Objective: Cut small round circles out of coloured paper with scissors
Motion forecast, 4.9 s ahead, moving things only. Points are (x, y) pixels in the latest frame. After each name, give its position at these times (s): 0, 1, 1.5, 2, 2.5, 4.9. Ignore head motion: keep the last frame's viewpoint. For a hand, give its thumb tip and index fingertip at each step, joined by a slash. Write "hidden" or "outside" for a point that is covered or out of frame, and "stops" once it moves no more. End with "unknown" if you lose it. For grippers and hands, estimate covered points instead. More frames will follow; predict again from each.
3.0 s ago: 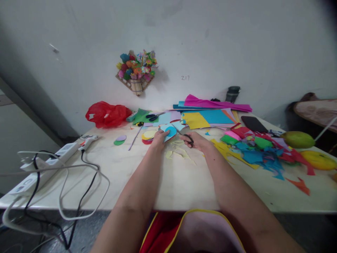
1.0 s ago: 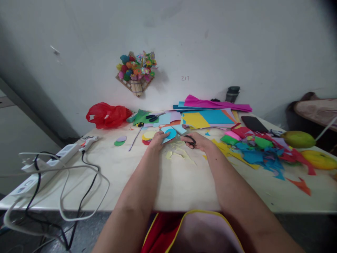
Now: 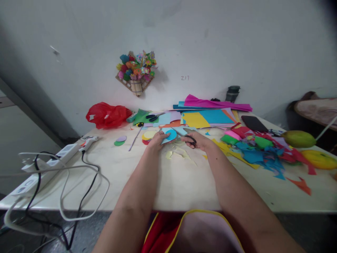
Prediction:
left hand: (172, 133)/(165, 134) (173, 134)/(171, 136) (171, 136)/(171, 137) (172, 137)/(171, 138) (172, 137)/(171, 139) (172, 131)/(167, 133)
right hand: (178, 139)/(186, 141) (178, 140)/(186, 142) (181, 141)/(187, 143) (182, 142)/(187, 144) (182, 141)/(187, 143) (192, 138)/(194, 137)

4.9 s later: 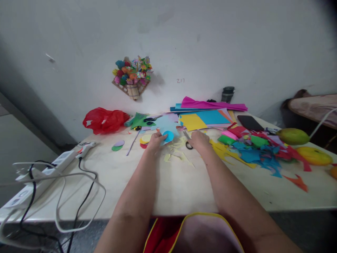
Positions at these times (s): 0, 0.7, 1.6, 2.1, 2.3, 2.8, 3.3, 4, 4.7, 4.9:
black-handled scissors: (188, 141) (186, 144) (186, 144) (189, 144) (189, 143) (199, 132) (200, 129) (177, 143) (187, 142) (186, 142)
bright blue paper circle: (168, 136) (175, 141) (174, 134) (164, 134) stops
large pale blue paper sheet: (165, 123) (177, 125) (187, 125) (171, 132) (171, 132) (175, 131) (175, 133) (173, 131) (170, 129) (170, 129)
left hand: (169, 134)/(164, 136) (178, 139)/(172, 140) (177, 131)/(174, 135) (166, 131)/(163, 132) (166, 130)/(163, 131) stops
right hand: (189, 140)/(192, 138) (175, 138)/(180, 142) (177, 132)/(177, 139) (191, 144)/(190, 141) (192, 143)/(191, 141) (200, 134)/(200, 132) (195, 127)/(197, 129) (172, 149)/(175, 146) (177, 141)/(184, 144) (176, 140)/(181, 144)

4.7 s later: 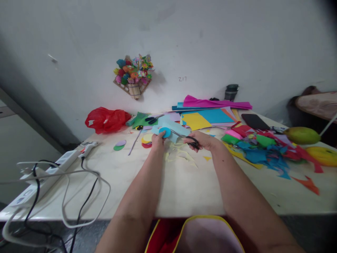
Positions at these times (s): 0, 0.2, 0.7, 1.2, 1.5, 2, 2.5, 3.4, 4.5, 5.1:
black-handled scissors: (190, 141) (188, 142) (186, 140) (184, 140) (184, 139) (183, 138) (185, 137) (189, 136) (185, 128) (186, 134)
bright blue paper circle: (165, 133) (165, 133) (168, 133) (169, 134) (170, 133) (169, 133) (171, 134) (172, 135) (176, 135) (174, 134)
large pale blue paper sheet: (172, 128) (172, 128) (173, 128) (175, 129) (176, 128) (178, 129) (181, 129) (183, 140) (204, 139) (202, 137)
left hand: (166, 130)/(162, 130) (166, 130)/(162, 131) (169, 130)/(164, 130) (172, 130)/(167, 129) (172, 131)/(167, 129) (171, 130)/(166, 128) (173, 132)/(169, 130) (175, 132)/(172, 132) (180, 132)/(176, 132) (178, 131)/(174, 132)
right hand: (180, 141)/(186, 144) (178, 140)/(183, 144) (178, 137)/(182, 143) (176, 138)/(180, 141) (176, 138)/(181, 141) (175, 140)/(182, 141) (177, 137)/(183, 141) (178, 135)/(184, 138) (178, 132)/(183, 127) (177, 134)/(181, 132)

